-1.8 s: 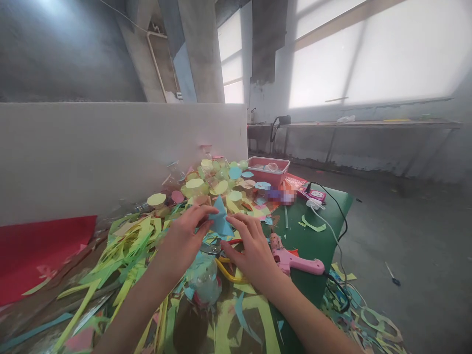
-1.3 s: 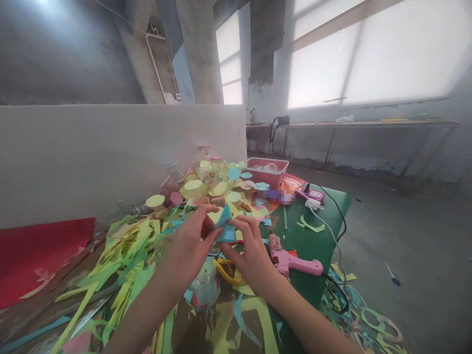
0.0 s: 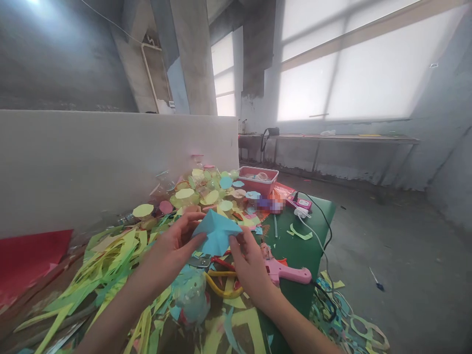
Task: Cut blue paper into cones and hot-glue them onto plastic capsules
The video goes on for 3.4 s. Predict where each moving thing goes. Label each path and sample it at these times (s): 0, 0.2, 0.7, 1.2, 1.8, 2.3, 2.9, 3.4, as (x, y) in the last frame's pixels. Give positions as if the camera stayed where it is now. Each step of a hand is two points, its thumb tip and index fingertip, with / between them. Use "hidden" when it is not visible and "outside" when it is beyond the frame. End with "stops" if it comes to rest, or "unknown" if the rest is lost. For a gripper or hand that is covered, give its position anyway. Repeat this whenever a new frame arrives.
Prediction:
light blue paper pentagon: (217, 232) (218, 236) (216, 242) (185, 239) (176, 274) stops
left hand: (211, 230)/(209, 218) (208, 231)/(207, 221) (207, 234)/(210, 228) (179, 225)/(176, 225) (174, 230)/(171, 232) (180, 234)/(174, 235) (182, 235)/(178, 237) (182, 236)/(181, 237)
right hand: (232, 235)/(225, 238) (229, 237)/(221, 238) (233, 234)/(226, 246) (231, 233)/(226, 241) (293, 223)/(280, 222) (299, 216)/(294, 208) (285, 224)/(274, 224) (280, 219)/(275, 220)

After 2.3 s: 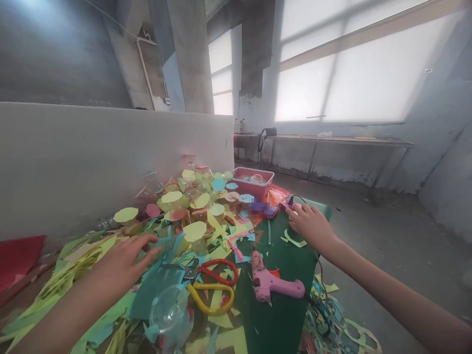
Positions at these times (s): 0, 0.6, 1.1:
right hand: (294, 222)/(289, 214) (279, 231)/(267, 230) (274, 225)/(269, 226)

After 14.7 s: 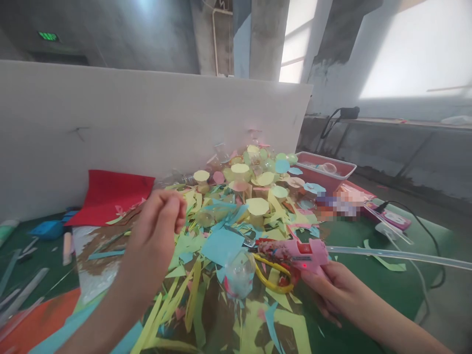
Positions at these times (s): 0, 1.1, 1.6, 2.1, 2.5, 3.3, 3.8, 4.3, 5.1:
pink hot glue gun: (302, 255) (306, 259) (310, 270) (315, 283) (318, 283) (289, 273) (289, 273) (298, 267) (284, 254)
left hand: (180, 197)/(183, 214) (238, 286)/(235, 274) (238, 285)/(235, 271) (238, 287)/(235, 274) (238, 286)/(235, 273) (240, 288)/(235, 276) stops

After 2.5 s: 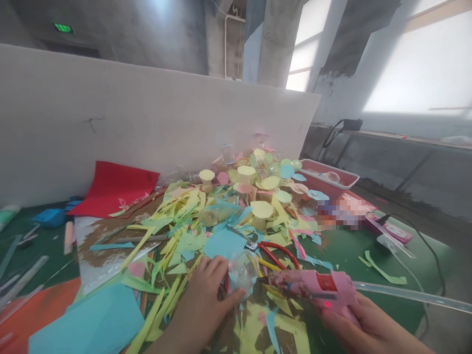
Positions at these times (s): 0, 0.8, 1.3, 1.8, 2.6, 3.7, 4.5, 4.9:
light blue paper pentagon: (225, 245) (225, 245) (225, 245) (225, 245) (225, 245) (225, 245) (222, 240) (223, 228)
pink hot glue gun: (323, 288) (294, 277) (294, 276) (304, 271) (289, 258) (340, 244) (332, 249) (343, 257)
left hand: (240, 287)/(236, 274) (241, 289)/(236, 277) (241, 290)/(236, 279) (241, 290)/(236, 278) (241, 291)/(235, 280) (204, 287)/(210, 256) (207, 244)/(209, 241) (203, 222)/(200, 229)
right hand: (312, 306)/(296, 294) (288, 294)/(290, 310) (283, 296)/(276, 290) (292, 289)/(301, 311) (279, 273)/(289, 294) (349, 265)/(340, 251) (342, 256)/(337, 246) (337, 241)/(325, 221)

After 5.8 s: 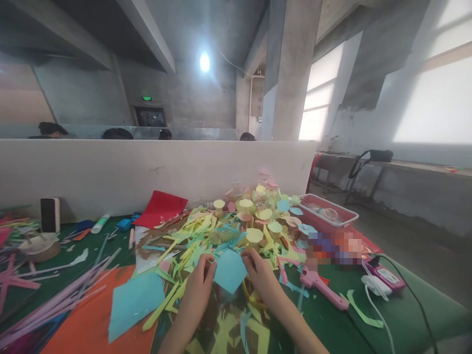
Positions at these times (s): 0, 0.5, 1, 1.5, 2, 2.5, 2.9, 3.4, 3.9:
left hand: (216, 262)/(215, 267) (211, 261)/(212, 265) (195, 265)/(201, 265) (201, 270)/(206, 268) (200, 270)/(207, 267) (198, 270)/(205, 268) (198, 270)/(204, 267) (178, 257)/(183, 256) (218, 255)/(212, 257)
right hand: (245, 257)/(241, 260) (237, 261)/(236, 247) (218, 281)/(226, 246) (214, 288)/(221, 254) (211, 292)/(218, 258) (213, 291)/(219, 257) (210, 298)/(215, 263) (209, 308)/(213, 264) (259, 243)/(256, 251)

